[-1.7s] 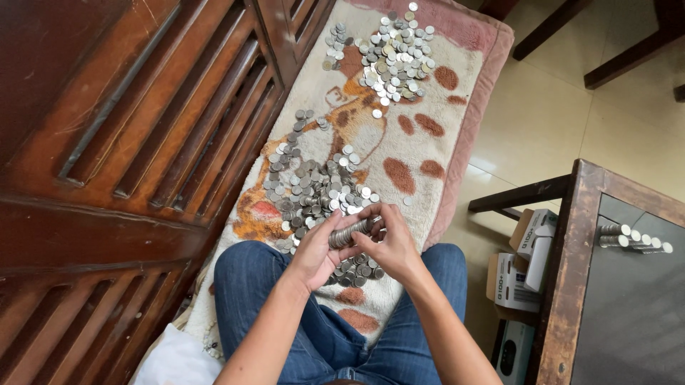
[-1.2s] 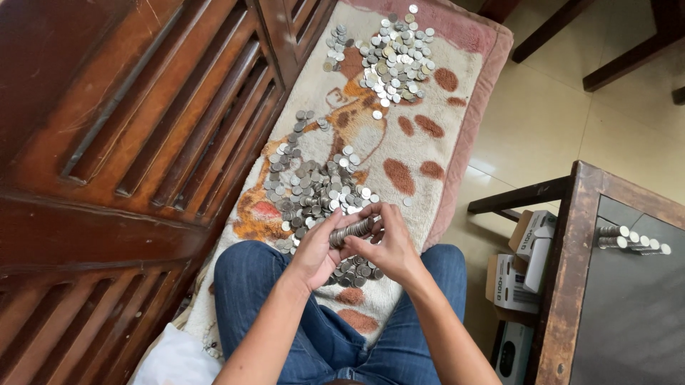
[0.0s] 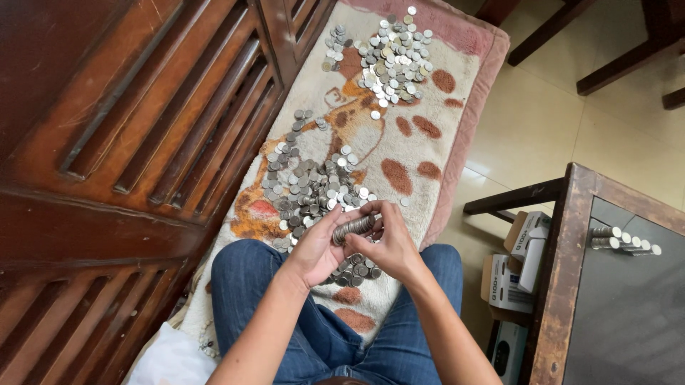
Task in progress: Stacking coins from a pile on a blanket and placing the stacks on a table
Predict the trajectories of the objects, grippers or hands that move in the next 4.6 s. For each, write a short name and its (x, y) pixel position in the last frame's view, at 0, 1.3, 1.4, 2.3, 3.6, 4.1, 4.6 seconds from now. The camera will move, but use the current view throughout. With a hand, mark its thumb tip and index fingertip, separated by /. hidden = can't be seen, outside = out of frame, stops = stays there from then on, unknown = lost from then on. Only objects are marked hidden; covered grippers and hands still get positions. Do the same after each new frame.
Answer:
left hand: (338, 206)/(367, 212) (344, 203)/(374, 210) (341, 202)/(372, 209) (344, 222)/(365, 209) (356, 237)/(366, 211) (360, 229)/(368, 210) (359, 220)/(366, 206)

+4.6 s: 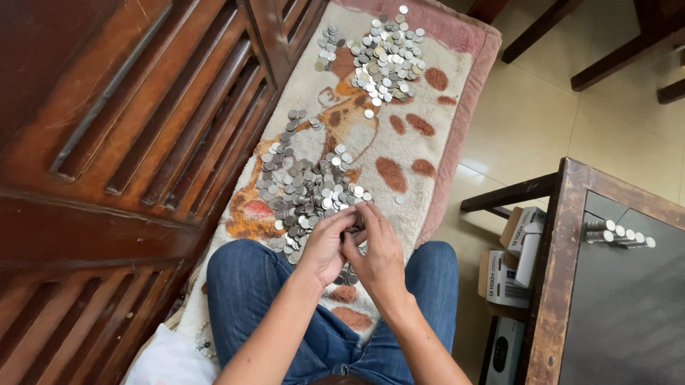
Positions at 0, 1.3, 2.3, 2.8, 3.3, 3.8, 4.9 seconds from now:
stack of silver coins: (351, 230) (350, 228) (348, 221) (344, 231) (333, 225) (344, 221) (345, 229)
left hand: (355, 218)/(361, 204) (351, 209)/(362, 201) (345, 206)/(357, 196) (343, 214)/(351, 210) (331, 216)/(338, 205) (346, 214)/(354, 199) (335, 204)/(356, 208)
right hand: (349, 234)/(359, 204) (354, 229)/(356, 216) (378, 219)/(379, 208) (351, 219)/(350, 212) (402, 126)/(407, 114) (366, 212)/(359, 197) (360, 228)/(361, 207)

